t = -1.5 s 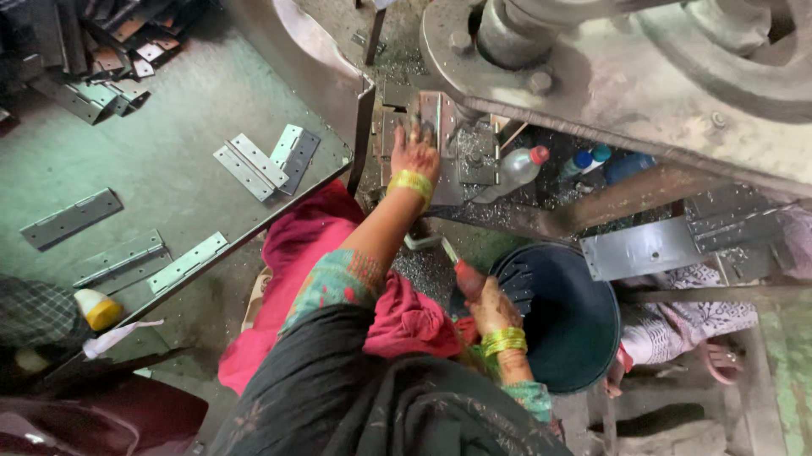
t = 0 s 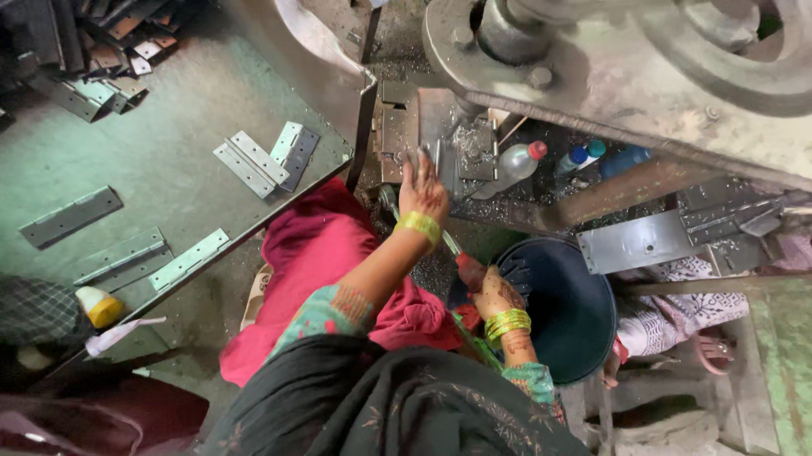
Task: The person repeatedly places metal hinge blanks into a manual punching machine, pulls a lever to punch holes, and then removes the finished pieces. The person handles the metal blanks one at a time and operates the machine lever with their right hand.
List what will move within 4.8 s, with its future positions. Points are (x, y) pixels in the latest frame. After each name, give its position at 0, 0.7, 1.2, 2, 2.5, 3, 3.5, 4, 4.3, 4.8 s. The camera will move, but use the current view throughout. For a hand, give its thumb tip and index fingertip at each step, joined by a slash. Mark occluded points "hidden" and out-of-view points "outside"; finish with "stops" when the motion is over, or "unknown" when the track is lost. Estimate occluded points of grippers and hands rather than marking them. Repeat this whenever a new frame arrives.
red-handled machine lever: (464, 262) (454, 272) (453, 271) (451, 273) (455, 274) (460, 275) (452, 267) (455, 265) (446, 271) (450, 272)
steel butt hinge: (438, 162) (433, 144) (434, 141) (437, 111) (436, 113) (436, 113) (436, 113) (436, 113) (436, 113) hidden
steel butt hinge: (294, 155) (294, 155) (294, 155) (294, 155) (297, 144) (240, 156) (358, 174) (433, 171) (432, 159) (431, 142)
steel butt hinge: (250, 163) (250, 163) (250, 163) (250, 163) (250, 163) (254, 197) (215, 202) stops
left hand: (437, 193)/(431, 172) (435, 163)/(422, 144) (435, 175)/(428, 167) (434, 142)/(427, 125) (301, 149)/(295, 121) (252, 159)/(240, 151) (345, 176)/(355, 169) (433, 200)/(429, 174) (432, 191)/(429, 163) (431, 174)/(427, 159)
right hand: (471, 296)/(490, 278) (459, 298)/(480, 275) (454, 299)/(472, 281) (450, 300)/(474, 275) (455, 304)/(474, 283) (458, 307)/(481, 284) (452, 298)/(473, 278) (459, 299)/(478, 284) (444, 300)/(468, 276) (453, 303)/(474, 281)

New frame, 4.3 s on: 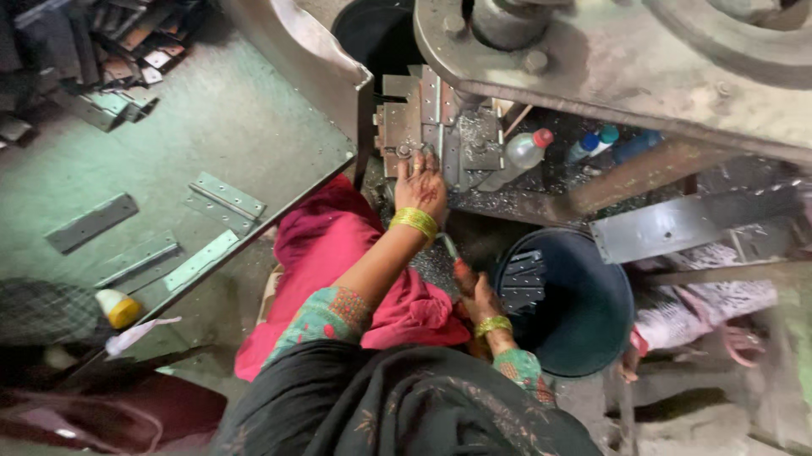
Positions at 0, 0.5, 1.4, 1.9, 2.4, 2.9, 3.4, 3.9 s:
red-handled machine lever: (459, 265) (463, 266) (468, 266) (468, 257) (474, 253) (471, 263) (465, 269) (464, 267)
steel butt hinge: (440, 152) (438, 135) (440, 107) (443, 164) (444, 155) (441, 134) (445, 121) (443, 102)
left hand: (441, 184)/(436, 156) (439, 167)/(435, 152) (438, 137)/(434, 119) (465, 169)/(469, 160) (442, 194)/(437, 159) (448, 172)/(437, 162) (446, 157)/(442, 134) (423, 117)/(433, 98)
right hand: (458, 294)/(482, 269) (467, 296)/(487, 274) (469, 297)/(488, 278) (472, 291)/(493, 271) (479, 289)/(499, 271) (477, 293)/(498, 271) (467, 295)/(489, 273) (463, 293)/(483, 272)

